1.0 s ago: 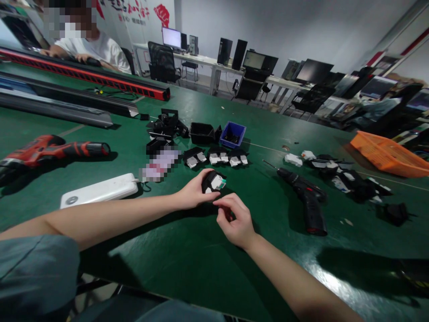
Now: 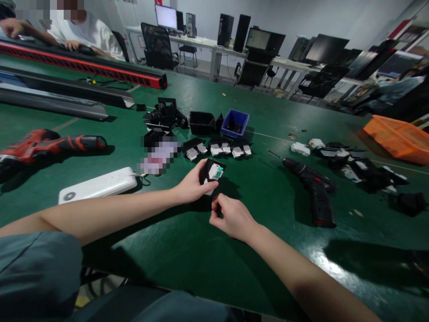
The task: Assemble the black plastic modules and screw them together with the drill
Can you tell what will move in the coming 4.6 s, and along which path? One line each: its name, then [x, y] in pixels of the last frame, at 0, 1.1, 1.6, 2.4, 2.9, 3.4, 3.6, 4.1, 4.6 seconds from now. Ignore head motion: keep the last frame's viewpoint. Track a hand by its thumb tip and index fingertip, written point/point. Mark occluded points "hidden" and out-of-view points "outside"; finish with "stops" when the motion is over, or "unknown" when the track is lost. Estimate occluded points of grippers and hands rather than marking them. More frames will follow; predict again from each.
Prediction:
black plastic module with white inserts: [212, 174] [213, 174] [215, 174] [214, 175] [216, 177] [217, 179] [217, 179] [217, 179] [219, 183]
left hand: [218, 183]/[215, 163] [219, 185]/[216, 163] [220, 187]/[217, 162] [220, 187]/[217, 163] [221, 190]/[219, 164] [218, 193]/[221, 166] [220, 193]/[221, 166] [219, 193]/[221, 166] [220, 194]/[224, 169]
right hand: [215, 213]/[213, 209] [260, 173]/[263, 170] [219, 196]/[222, 194] [221, 196]/[224, 194] [222, 195]/[226, 191] [221, 194]/[224, 196] [221, 194]/[225, 197] [221, 191]/[228, 193] [225, 189]/[231, 198]

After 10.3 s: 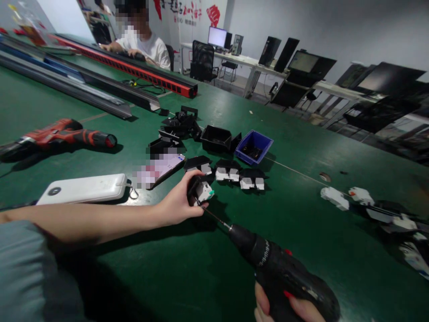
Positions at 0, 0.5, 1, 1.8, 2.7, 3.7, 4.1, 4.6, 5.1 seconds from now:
black plastic module with white inserts: [200, 191] [204, 165] [296, 200] [288, 195] stops
black cordless drill: hidden [296, 302] [294, 308] [301, 307] [370, 293] [360, 283] stops
black plastic module with white inserts: [252, 181] [252, 181] [252, 181] [252, 181] [252, 181] [252, 186] [248, 195] [188, 223] [195, 220]
left hand: [205, 204]/[204, 175] [224, 185]/[227, 146] [301, 217]/[323, 207] [194, 307]/[202, 318] [173, 292]/[181, 300] [174, 275]/[179, 287] [179, 262]/[183, 271] [189, 229]/[197, 209] [186, 227]/[202, 205]

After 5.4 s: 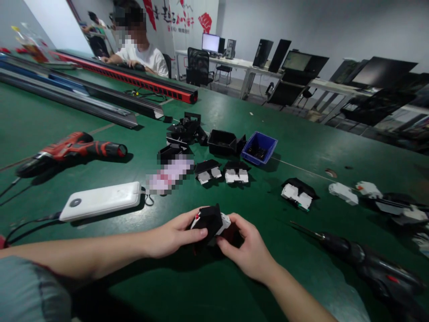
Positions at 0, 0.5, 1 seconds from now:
left hand: [208, 232]/[220, 212] [209, 231]/[218, 212] [207, 219]/[214, 209]
right hand: [218, 239]/[218, 229] [220, 244]/[219, 227] [221, 231]/[229, 216]

